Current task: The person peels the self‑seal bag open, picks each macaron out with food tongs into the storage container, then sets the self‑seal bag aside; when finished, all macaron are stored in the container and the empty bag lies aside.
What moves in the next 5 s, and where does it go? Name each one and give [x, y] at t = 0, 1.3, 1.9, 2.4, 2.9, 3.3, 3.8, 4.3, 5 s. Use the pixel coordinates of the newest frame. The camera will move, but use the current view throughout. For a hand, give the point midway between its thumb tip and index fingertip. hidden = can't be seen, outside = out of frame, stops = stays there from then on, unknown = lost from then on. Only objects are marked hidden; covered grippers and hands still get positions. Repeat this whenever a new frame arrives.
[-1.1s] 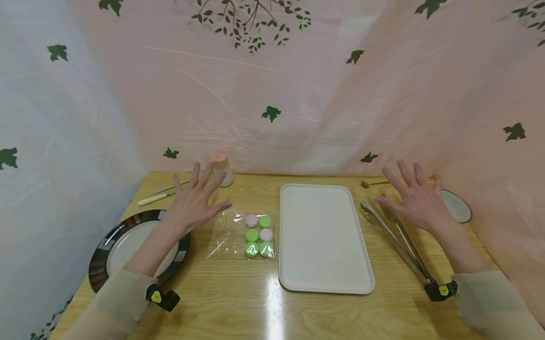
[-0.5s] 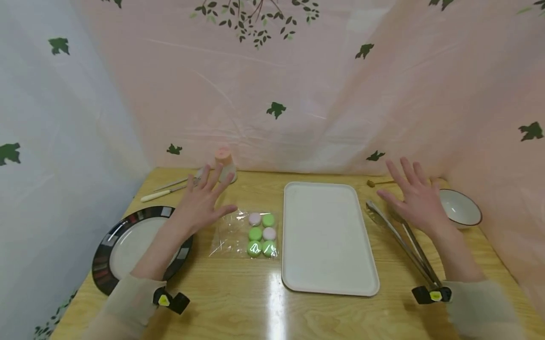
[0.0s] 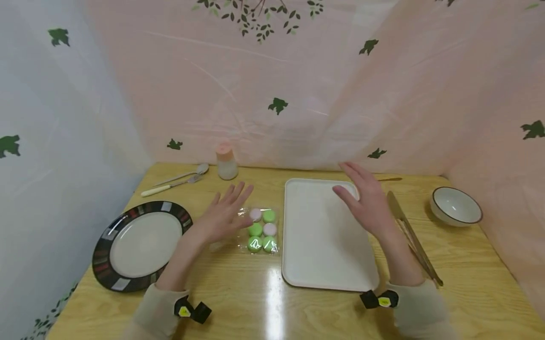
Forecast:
left hand: [252, 202] [246, 229] stops
right hand: [337, 177] [276, 223] [274, 238] [274, 253] [276, 251] [277, 250] [275, 249] [279, 245] [276, 242]

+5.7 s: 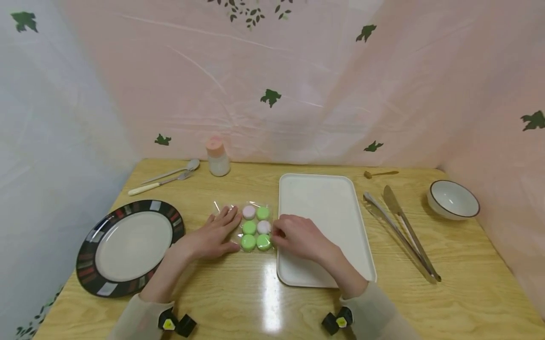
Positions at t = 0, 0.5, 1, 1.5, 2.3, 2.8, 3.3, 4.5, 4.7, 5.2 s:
right hand: [275, 239] [274, 236] [277, 234] [279, 234] [277, 230] [275, 229] [272, 224] [272, 219] stops

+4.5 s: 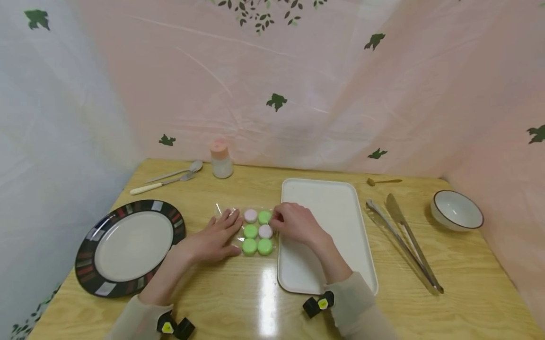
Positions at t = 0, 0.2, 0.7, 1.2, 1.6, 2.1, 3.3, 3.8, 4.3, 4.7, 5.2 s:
metal food tongs: [404, 242] [404, 242] [404, 242] [404, 242] [404, 242] [404, 242] [404, 242] [403, 243] [403, 243] [403, 244] [407, 228]
right hand: [275, 223] [278, 223] [274, 221] [280, 220] [273, 217] [278, 216] [391, 213] [396, 228] [394, 234] [396, 232] [399, 219]

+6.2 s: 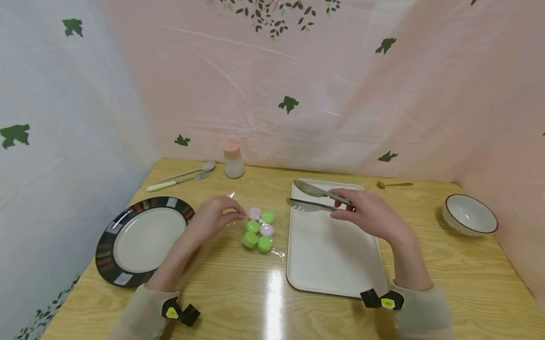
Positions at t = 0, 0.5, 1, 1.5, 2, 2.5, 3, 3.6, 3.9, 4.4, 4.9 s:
metal food tongs: [336, 203] [332, 210] [327, 218] [325, 221] [322, 223] [313, 224] [304, 225] stops
green macaron: [268, 217] [261, 214] [259, 214] stops
left hand: [246, 216] [241, 209] [237, 208] stops
right hand: [330, 205] [326, 213] [320, 221] [315, 225] [312, 226] [303, 228] [296, 229] stops

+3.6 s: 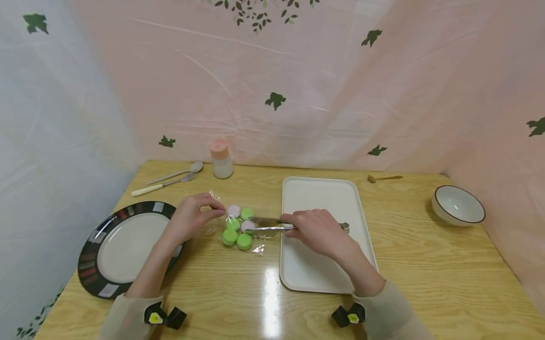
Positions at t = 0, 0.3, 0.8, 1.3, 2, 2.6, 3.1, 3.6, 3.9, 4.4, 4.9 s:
metal food tongs: [292, 225] [292, 225] [293, 225] [293, 225] [300, 223] [333, 210] [351, 202] stops
pink macaron: [248, 227] [247, 227] [249, 227] [248, 227] [254, 225] [287, 203] [307, 198] stops
right hand: [284, 230] [284, 230] [286, 231] [284, 230] [292, 230] [323, 215] [343, 204] stops

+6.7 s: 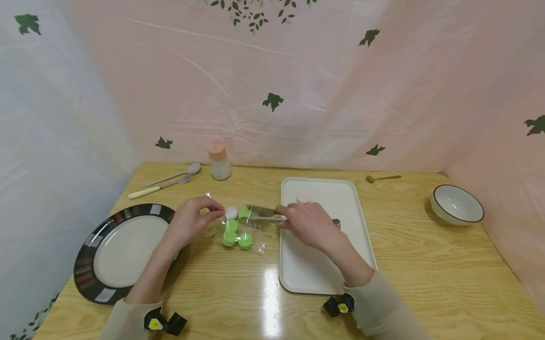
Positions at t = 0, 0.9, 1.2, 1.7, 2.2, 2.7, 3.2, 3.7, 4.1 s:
metal food tongs: [289, 216] [294, 217] [294, 218] [299, 218] [363, 208] [377, 210] stops
green macaron: [244, 214] [249, 217] [249, 218] [252, 217] [315, 198] [329, 198] stops
right hand: [279, 220] [283, 223] [282, 222] [289, 223] [351, 210] [366, 211] stops

